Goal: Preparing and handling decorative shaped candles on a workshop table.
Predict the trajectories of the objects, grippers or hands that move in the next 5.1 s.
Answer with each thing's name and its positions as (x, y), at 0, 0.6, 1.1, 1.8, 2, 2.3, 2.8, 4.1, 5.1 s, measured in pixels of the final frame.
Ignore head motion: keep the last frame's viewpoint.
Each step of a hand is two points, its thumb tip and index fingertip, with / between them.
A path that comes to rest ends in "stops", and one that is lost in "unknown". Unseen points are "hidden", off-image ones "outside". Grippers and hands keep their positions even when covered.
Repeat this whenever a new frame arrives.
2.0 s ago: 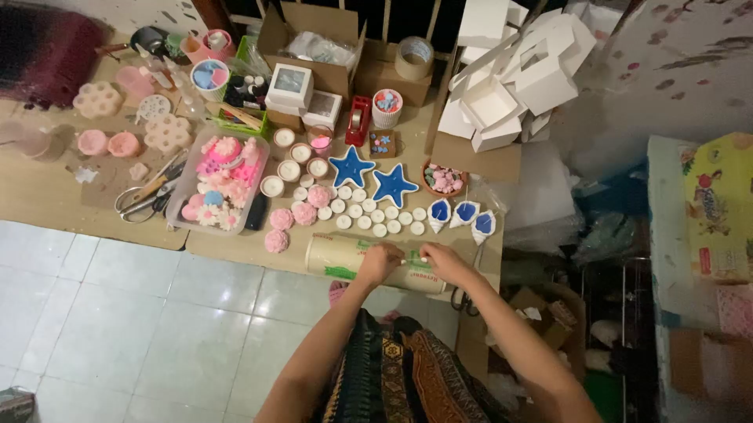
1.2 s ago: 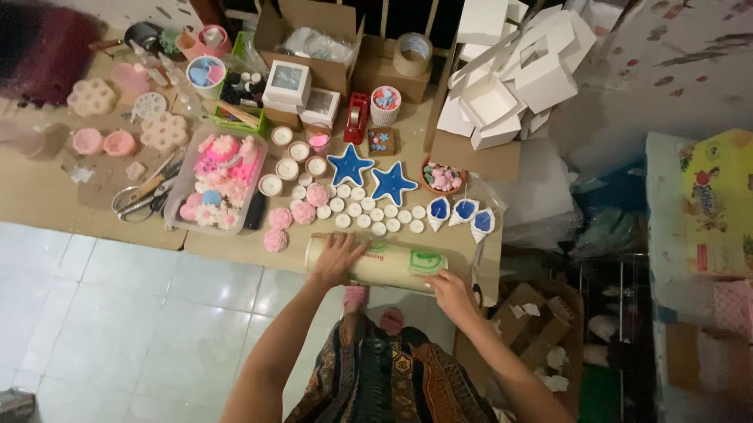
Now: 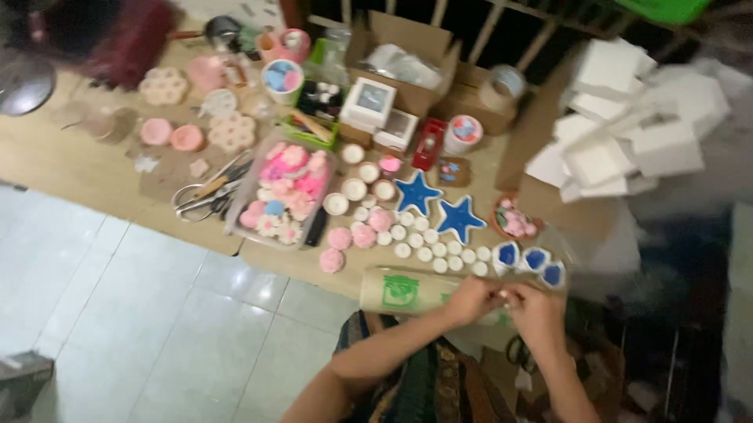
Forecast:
roll of plastic wrap with green print: (435, 298) (433, 284) (436, 278) (445, 301) (454, 306) (453, 312) (445, 306) (442, 302) (457, 300)
pink rose-shaped candle: (332, 261) (344, 264) (345, 273) (565, 259) (533, 273) (477, 280) (468, 283) stops
black-handled scissors: (518, 345) (518, 345) (518, 345) (518, 345) (518, 345) (518, 345) (518, 345) (518, 345) (546, 389)
left hand: (501, 305)/(509, 288) (515, 312)/(525, 299) (515, 310)/(514, 307) (501, 293)/(509, 289) (502, 289)/(509, 285) (500, 285)/(508, 282) (496, 266)/(500, 263) (479, 291)/(485, 282) (485, 287)/(486, 285)
right hand: (504, 296)/(504, 288) (342, 271)/(332, 247) (345, 277)/(336, 258) (586, 262)/(579, 248) (545, 279)/(543, 268) (491, 279)/(487, 268) (508, 279)/(478, 274) (477, 295)/(489, 288) (539, 407)/(566, 393)

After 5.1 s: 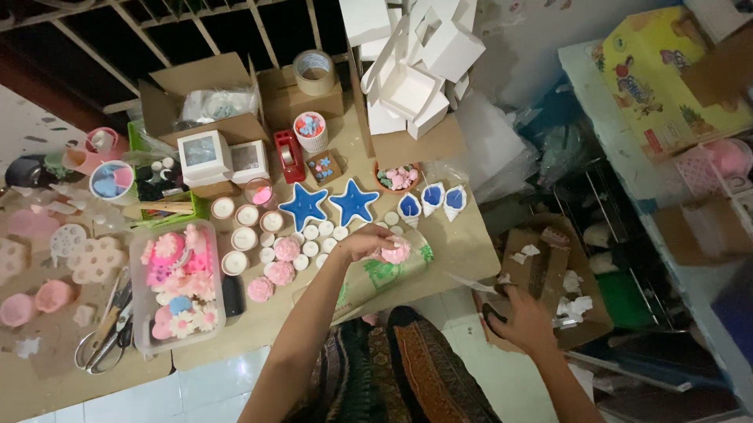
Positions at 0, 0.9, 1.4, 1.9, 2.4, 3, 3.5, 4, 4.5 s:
pink rose-shaped candle: (395, 249) (389, 243) (386, 235) (374, 188) (398, 168) (397, 182) (407, 194) (421, 218) (411, 266)
black-handled scissors: (488, 294) (433, 283) (403, 282) (465, 266) (450, 259) (449, 280) stops
left hand: (395, 246)/(399, 244) (387, 238)/(392, 234) (382, 228)/(389, 227) (366, 181)/(376, 179) (383, 163)/(398, 157) (380, 178)/(399, 171) (393, 198)/(401, 184) (401, 212)/(414, 216) (395, 244)/(430, 261)
right hand: (490, 311)/(504, 286) (448, 301)/(451, 283) (413, 305)/(420, 292) (457, 279)/(466, 286) (454, 249)/(460, 247) (420, 206)/(423, 205) (422, 195)/(422, 185) (419, 221)/(430, 195) (418, 258)/(421, 235)

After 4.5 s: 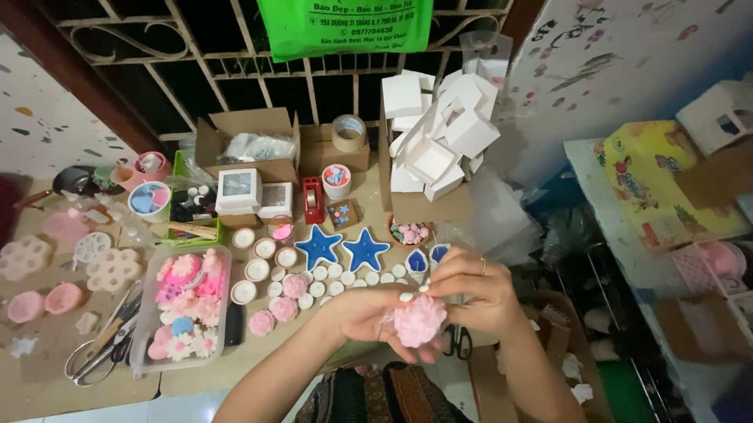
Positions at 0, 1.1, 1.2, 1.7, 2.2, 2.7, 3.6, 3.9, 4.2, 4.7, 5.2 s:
pink rose-shaped candle: (419, 320) (415, 290) (417, 293) (418, 286) (426, 299) (426, 297) (407, 255) (404, 270) (403, 279) (383, 264) (384, 257)
left hand: (406, 297)/(436, 318) (412, 320)/(417, 265) (414, 321)/(418, 267) (415, 312)/(420, 258) (417, 327)/(431, 268) (415, 320)/(430, 256) (412, 260)/(405, 237) (387, 244)/(403, 255) (389, 250)/(396, 255) (371, 238)/(380, 249) (368, 233)/(384, 247)
right hand: (427, 312)/(432, 291) (449, 270)/(449, 271) (451, 265)/(450, 267) (423, 262)/(412, 256) (422, 284)/(392, 286) (441, 289)/(431, 277) (423, 256)/(430, 251) (421, 252)/(419, 254) (412, 257)/(402, 255) (415, 270)/(415, 257) (395, 275)/(403, 268)

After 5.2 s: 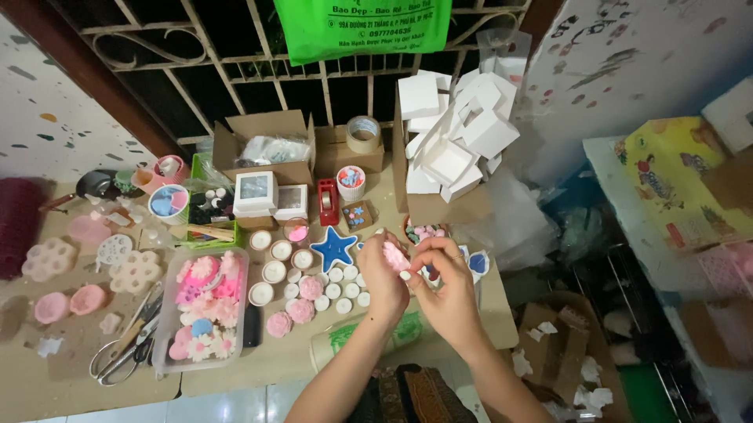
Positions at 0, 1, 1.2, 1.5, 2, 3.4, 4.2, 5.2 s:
pink rose-shaped candle: (397, 257) (406, 252) (406, 253) (408, 259) (399, 309) (340, 282) stops
left hand: (380, 233)/(396, 248) (393, 228)/(402, 239) (395, 227)/(400, 226) (400, 231)/(412, 247) (384, 288)/(395, 294) (312, 294)/(310, 292) (331, 357)/(330, 345) (317, 329)/(316, 330)
right hand: (407, 275)/(416, 268) (425, 233)/(427, 230) (413, 241)/(414, 235) (411, 250)/(403, 237) (388, 331)/(379, 282) (422, 316)/(427, 300) (396, 347)/(393, 330) (435, 307)/(429, 312)

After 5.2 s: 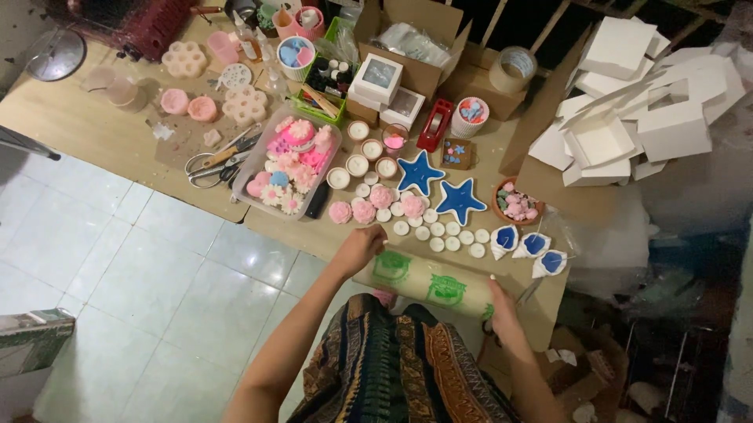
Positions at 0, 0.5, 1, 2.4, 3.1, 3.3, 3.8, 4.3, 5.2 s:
roll of plastic wrap with green print: (431, 282) (435, 283) (412, 262) (432, 287) stops
pink rose-shaped candle: (340, 213) (340, 213) (339, 212) (423, 224) (402, 242) (403, 246) (403, 255) (406, 253) (408, 259)
black-handled scissors: (515, 305) (515, 305) (515, 305) (515, 305) (515, 305) (515, 305) (515, 305) (515, 305) (527, 331)
left hand: (382, 240)/(381, 240) (389, 261)/(388, 254) (401, 274)/(402, 266) (406, 231)/(408, 227) (405, 219)/(405, 220) (404, 216)/(405, 215) (403, 242)/(410, 243) (405, 264)/(410, 240) (408, 247)/(410, 252)
right hand: (491, 279)/(481, 279) (486, 279)/(492, 281) (346, 223)/(337, 196) (427, 222)/(426, 209) (417, 232)/(403, 230) (417, 235)/(404, 233) (407, 263)/(401, 242) (413, 262)/(409, 256) (500, 343)/(517, 352)

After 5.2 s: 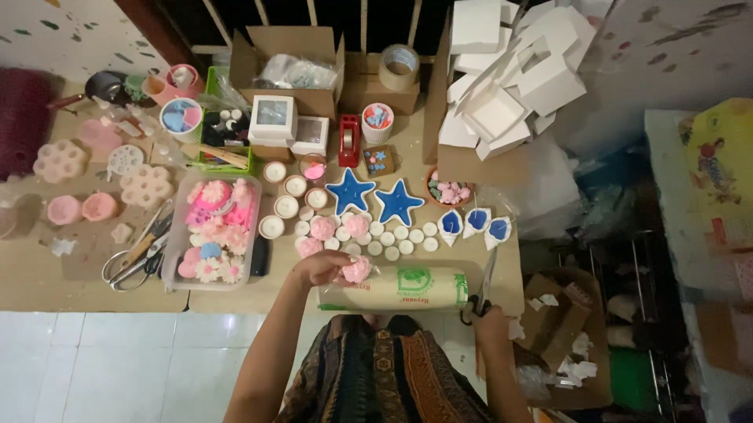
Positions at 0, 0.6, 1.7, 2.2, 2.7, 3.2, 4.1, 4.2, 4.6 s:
pink rose-shaped candle: (355, 269) (351, 263) (350, 261) (350, 258) (352, 254) (349, 249) (406, 227) (411, 228) (426, 240)
black-handled scissors: (481, 294) (430, 315) (405, 281) (397, 284) (374, 286) (380, 290) (487, 294) (482, 290) (480, 303)
left hand: (352, 258)/(356, 261) (346, 253)/(355, 255) (343, 253)/(350, 252) (341, 250)/(347, 249) (346, 246)/(352, 245) (343, 242)/(351, 240) (392, 222)/(403, 218) (397, 222)/(411, 216) (409, 233)/(425, 228)
right hand: (469, 313)/(487, 314) (459, 312)/(447, 349) (430, 296)/(431, 268) (422, 297)/(419, 272) (396, 299)/(395, 280) (400, 307)/(404, 287) (488, 313)/(503, 302) (485, 309)/(499, 298) (484, 253)/(481, 240)

